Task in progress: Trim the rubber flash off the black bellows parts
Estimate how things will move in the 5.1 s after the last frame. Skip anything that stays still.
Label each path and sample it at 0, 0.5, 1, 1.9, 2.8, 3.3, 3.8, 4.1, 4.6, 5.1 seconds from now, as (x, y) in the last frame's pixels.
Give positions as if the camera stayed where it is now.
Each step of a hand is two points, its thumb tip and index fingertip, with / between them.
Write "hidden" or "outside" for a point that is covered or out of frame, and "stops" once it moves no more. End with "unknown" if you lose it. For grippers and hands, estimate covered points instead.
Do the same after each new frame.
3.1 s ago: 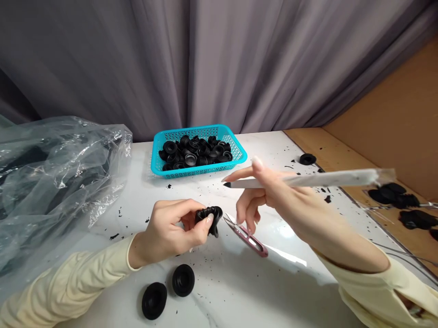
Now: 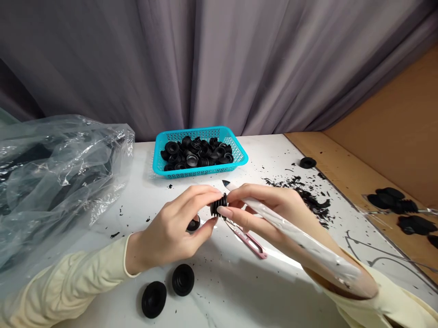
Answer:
black rubber bellows: (219, 206) (216, 200) (217, 204) (212, 208) (213, 220) (211, 222) (211, 229) stops
white-wrapped craft knife: (293, 233) (289, 241) (291, 215) (281, 206) (318, 204) (312, 205) (311, 209) (304, 208) stops
left hand: (209, 216)/(228, 196) (222, 214)/(220, 190) (219, 218)/(221, 196) (207, 208)/(211, 207) (215, 218)/(199, 223) (213, 220)/(200, 228) (214, 224)/(197, 228) stops
right hand: (222, 208)/(230, 217) (225, 210)/(231, 218) (227, 202)/(232, 215) (224, 201)/(232, 228) (235, 200)/(247, 210) (231, 212)/(249, 221) (229, 224)/(248, 234) (227, 215)/(251, 235) (227, 217)/(260, 234) (228, 215)/(266, 233)

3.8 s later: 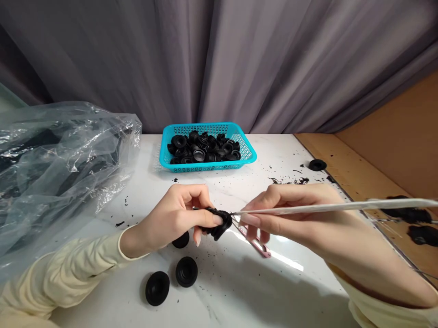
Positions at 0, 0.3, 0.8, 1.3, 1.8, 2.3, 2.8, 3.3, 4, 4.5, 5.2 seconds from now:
black rubber bellows: (220, 223) (219, 225) (220, 225) (220, 225) (217, 219) (219, 223) (219, 222) (219, 223) (219, 213) (222, 210) (217, 199)
white-wrapped craft knife: (333, 208) (326, 206) (325, 208) (323, 206) (330, 238) (328, 223) (327, 225) (325, 230) (337, 195) (294, 185) (333, 191)
left hand: (223, 218)/(205, 220) (224, 221)/(206, 224) (225, 219)/(205, 223) (225, 221)/(205, 223) (222, 213)/(203, 219) (224, 219)/(202, 223) (223, 218)/(205, 223) (223, 219)/(208, 225) (223, 214)/(204, 219) (227, 221)/(214, 214) (219, 209)/(218, 199)
right hand: (241, 218)/(260, 230) (239, 210)/(262, 231) (240, 212)/(272, 231) (240, 210)/(278, 231) (238, 213)/(257, 236) (237, 214)/(262, 237) (237, 214)/(254, 235) (235, 214)/(249, 236) (248, 195)/(268, 217) (249, 191)/(275, 210) (248, 187)/(264, 210)

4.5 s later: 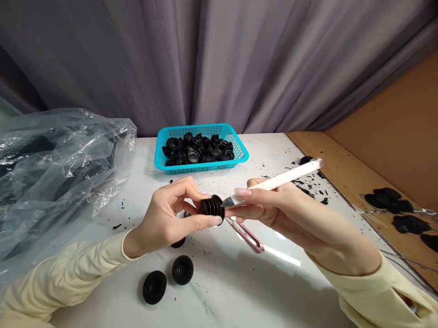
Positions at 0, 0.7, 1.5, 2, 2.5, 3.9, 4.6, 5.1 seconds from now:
black rubber bellows: (213, 209) (208, 198) (221, 149) stops
black rubber bellows: (188, 215) (188, 215) (192, 219) (194, 221) (207, 219) (208, 224) (211, 231) (211, 234)
white-wrapped craft knife: (274, 182) (306, 186) (274, 163) (270, 250) (294, 248) (264, 278) (243, 275) (240, 281)
pink thread snips: (244, 233) (244, 233) (244, 233) hidden hidden (239, 229) (233, 236) (230, 239)
left hand: (217, 219)/(204, 213) (210, 208)/(208, 198) unknown
right hand: (235, 190)/(259, 206) (233, 185)/(249, 206) (226, 163)/(244, 176) (217, 234)/(207, 236) (235, 233)/(233, 238) (234, 236)/(231, 226) (229, 243)/(222, 229) (231, 245)/(224, 232)

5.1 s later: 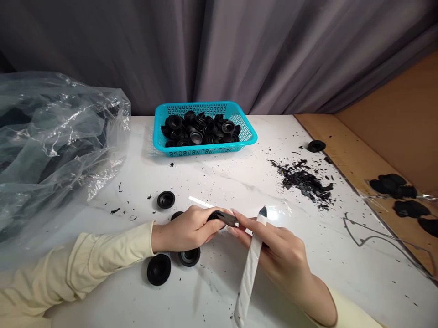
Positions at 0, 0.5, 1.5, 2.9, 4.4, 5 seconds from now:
white-wrapped craft knife: (250, 266) (247, 266) (256, 268) (259, 269) (266, 272) (252, 269)
pink thread snips: (237, 223) (236, 224) (240, 227) (241, 227) (247, 231) (239, 251)
left hand: (222, 221)/(226, 232) (220, 220)/(234, 223) (223, 221)/(237, 225) (225, 221)/(237, 227) (229, 210)/(227, 232) (222, 197)/(239, 207)
right hand: (239, 229)/(233, 216) (239, 231)/(233, 216) (242, 231)/(236, 218) (245, 232)/(237, 219) (242, 236)/(239, 218) (249, 239)/(231, 229)

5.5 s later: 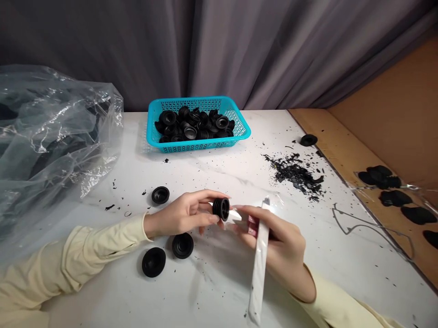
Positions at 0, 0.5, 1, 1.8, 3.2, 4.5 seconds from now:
black rubber bellows: (221, 209) (217, 199) (219, 200) (221, 203) stops
white-wrapped craft knife: (260, 261) (268, 245) (273, 254) (259, 250) (258, 250) (256, 250)
pink thread snips: (250, 225) (249, 207) (246, 207) (243, 207) stops
left hand: (220, 219)/(231, 200) (212, 200)/(220, 201) (217, 208)/(224, 198) (219, 210)/(225, 200) (217, 211)/(227, 199) (217, 211)/(229, 200)
right hand: (239, 221)/(237, 214) (238, 210)/(239, 207) (240, 209)/(239, 211) (239, 210)/(238, 211) stops

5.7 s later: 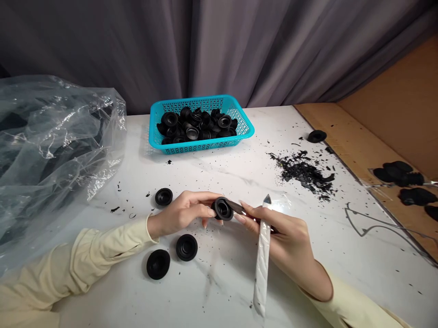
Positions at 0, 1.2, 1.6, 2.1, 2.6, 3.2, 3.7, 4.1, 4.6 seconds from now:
black rubber bellows: (222, 209) (221, 212) (220, 213) (217, 206) (216, 205) (213, 221) (212, 220) (214, 216) (214, 216)
white-wrapped craft knife: (263, 255) (262, 257) (261, 259) (266, 260) (268, 255) (268, 264) (268, 266) (283, 264) (271, 267)
pink thread snips: (245, 211) (244, 214) (244, 215) (244, 213) (245, 210) (239, 219) (238, 222) (242, 217) (237, 221)
left hand: (216, 212)/(233, 205) (212, 211)/(232, 212) (210, 211)/(230, 216) (211, 202)/(232, 204) (215, 200)/(229, 202) (218, 216)/(222, 228) (221, 222)/(227, 230) (224, 221)/(229, 223) (219, 218)/(232, 211)
right hand: (242, 216)/(240, 216) (241, 219)/(238, 216) (239, 219)/(235, 215) (238, 217)/(237, 219) (242, 213)/(240, 217) (235, 223)/(232, 225) (236, 227)/(230, 225) (239, 224)/(237, 222) (234, 228)/(233, 227)

